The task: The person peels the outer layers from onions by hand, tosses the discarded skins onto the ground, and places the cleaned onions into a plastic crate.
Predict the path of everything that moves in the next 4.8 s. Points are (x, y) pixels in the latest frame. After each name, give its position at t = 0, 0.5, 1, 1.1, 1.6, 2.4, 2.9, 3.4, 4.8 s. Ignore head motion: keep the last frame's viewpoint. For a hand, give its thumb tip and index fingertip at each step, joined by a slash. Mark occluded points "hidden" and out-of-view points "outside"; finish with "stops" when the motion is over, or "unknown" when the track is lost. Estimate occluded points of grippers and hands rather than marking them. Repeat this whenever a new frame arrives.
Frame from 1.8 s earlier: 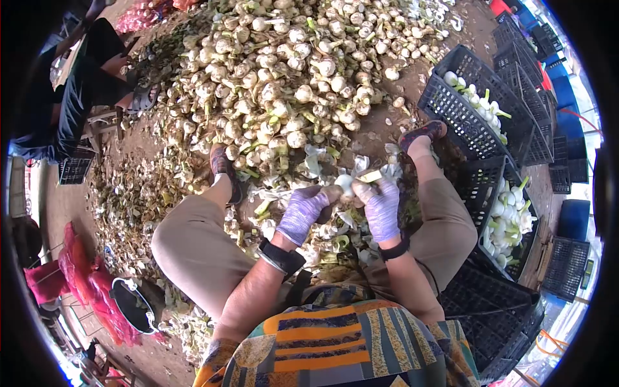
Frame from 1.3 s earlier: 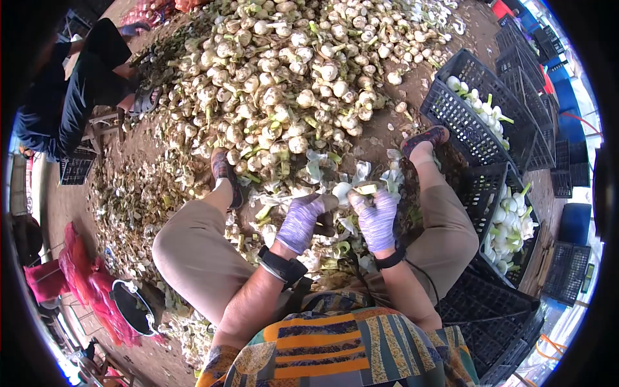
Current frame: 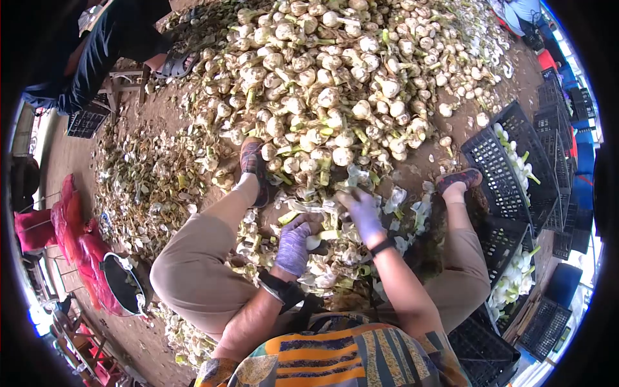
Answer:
small white onion with thin green stem: (313, 241) (319, 251) (347, 281) (346, 283) (354, 284) (355, 284) (356, 285) stops
large white onion with thick stem: hidden (339, 188) (365, 236) (369, 242) (372, 236) (375, 240) stops
left hand: (318, 227)/(321, 219) (326, 229)/(317, 200) (373, 259)/(364, 223) (371, 261)/(359, 221) (381, 260)/(365, 218) (383, 264)/(375, 229) (371, 263)/(358, 218) (384, 268)/(374, 227) (387, 269)/(374, 223)
right hand: (338, 196)/(340, 191) (370, 192)/(366, 187) (410, 233)/(410, 218) (397, 243)/(389, 233) (405, 229)/(402, 222) (412, 231)/(403, 226) (395, 233)/(395, 230) (402, 241)/(397, 233) (403, 243)/(402, 229)

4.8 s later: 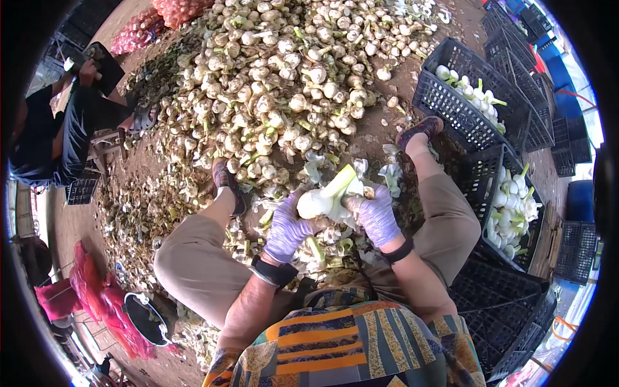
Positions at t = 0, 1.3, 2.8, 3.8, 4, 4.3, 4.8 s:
small white onion with thin green stem: (313, 246) (302, 225) (317, 230) (320, 225) (314, 227) (330, 235) (328, 239)
large white onion with thick stem: (316, 203) (335, 187) (339, 185) (343, 203) (346, 201) (339, 203) (337, 202)
left hand: (329, 222)/(311, 188) (306, 195)/(304, 196) (321, 203)/(320, 201) (325, 206)/(329, 195) (321, 204)/(321, 206) (332, 210)/(325, 211) (331, 212)/(329, 211)
right hand: (346, 198)/(342, 186) (350, 204)/(349, 185) (356, 201)/(356, 185) (359, 193)/(358, 181) (359, 184)/(360, 181) (350, 195)/(350, 192) (354, 191)/(355, 191)

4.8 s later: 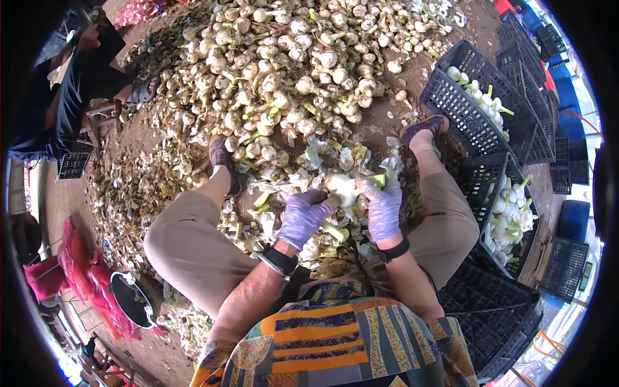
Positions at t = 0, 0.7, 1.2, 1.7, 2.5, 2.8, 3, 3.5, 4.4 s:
small white onion with thin green stem: (329, 228) (314, 216) (304, 207) (325, 230) (320, 236) (326, 242) (321, 229) (325, 234) (325, 227)
large white onion with thick stem: (342, 191) (359, 203) (364, 192) (349, 198) (351, 207) (350, 212) (348, 219) (353, 204) (367, 178)
left hand: (335, 200)/(332, 199) (308, 186)/(308, 187) (303, 181)/(303, 183) (340, 205)/(330, 203) (336, 211)/(333, 211) (337, 215)/(332, 210) (328, 202)/(326, 197) (340, 211)/(336, 201) (348, 202)/(343, 207)
right hand: (361, 181)/(362, 181) (392, 180)/(384, 190) (395, 180)/(388, 188) (369, 202)/(370, 190) (368, 209)/(369, 201) (365, 216)/(366, 206) (372, 222)/(371, 211) (373, 223)/(371, 206) (391, 193)/(393, 178)

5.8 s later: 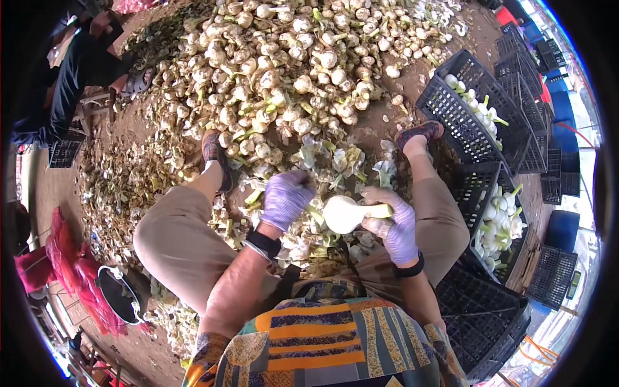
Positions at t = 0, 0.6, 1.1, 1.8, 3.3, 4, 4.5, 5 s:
small white onion with thin green stem: (314, 213) (310, 197) (348, 194) hidden hidden hidden hidden hidden
large white onion with thick stem: (342, 214) (389, 189) (352, 225) hidden hidden hidden hidden hidden
left hand: (316, 184)/(313, 185) (301, 164)/(321, 165) (328, 170)/(337, 179) (350, 212)/(350, 204) (325, 202)/(309, 163) (306, 191)/(316, 174) (322, 195)/(312, 169) (288, 173)/(312, 173)
right hand: (363, 221)/(366, 200) (382, 196)/(385, 182) (389, 211)/(386, 192) (538, 195)/(543, 187) (325, 176)/(328, 159) (335, 189)/(333, 159) (335, 188)/(332, 172) (368, 168)/(370, 154)

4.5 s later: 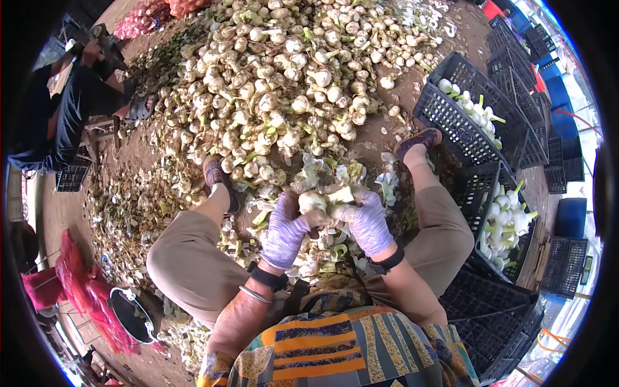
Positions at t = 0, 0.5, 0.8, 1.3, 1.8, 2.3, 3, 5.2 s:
white onion with short stem: (313, 204) (305, 203) (321, 217) (340, 187) (331, 206) (325, 205) (318, 199) (346, 196)
left hand: (322, 214)/(312, 189) (289, 196)/(313, 193) (304, 200)/(302, 188) (330, 257)/(338, 238) (335, 226)/(321, 190) (335, 224)/(325, 191) (311, 209)/(322, 195) (335, 213)/(331, 218)
right hand: (335, 206)/(332, 191) (366, 184)/(368, 170) (343, 202)/(337, 197) (362, 181)/(357, 179) (345, 193)/(341, 187) (347, 206)/(340, 192) (334, 214)/(331, 190) (367, 192)/(357, 186)

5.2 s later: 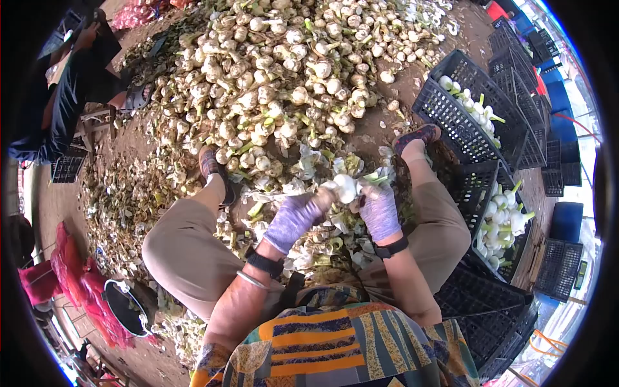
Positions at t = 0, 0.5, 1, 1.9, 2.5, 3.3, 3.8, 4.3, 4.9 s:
white onion with short stem: (343, 189) (350, 187) (439, 136) hidden hidden hidden hidden hidden hidden
slender white onion with green stem: hidden hidden hidden (269, 157) (314, 184) (307, 192) (305, 200) (296, 185) (311, 192)
left hand: (332, 205)/(328, 211) (321, 191)/(320, 192) (337, 233)/(338, 226) (275, 187)/(258, 169) (308, 209)/(314, 181) (297, 199)/(301, 179) (289, 186)/(309, 192) (274, 172)/(307, 186) (310, 189)/(309, 185)
right hand: (365, 185)/(355, 179) (361, 185)/(348, 175) (443, 153)/(444, 150) (272, 152)/(266, 156) (312, 183)/(314, 169) (328, 198)/(324, 179) (322, 207)/(315, 189) (361, 178)/(362, 169) (335, 174)/(325, 180)

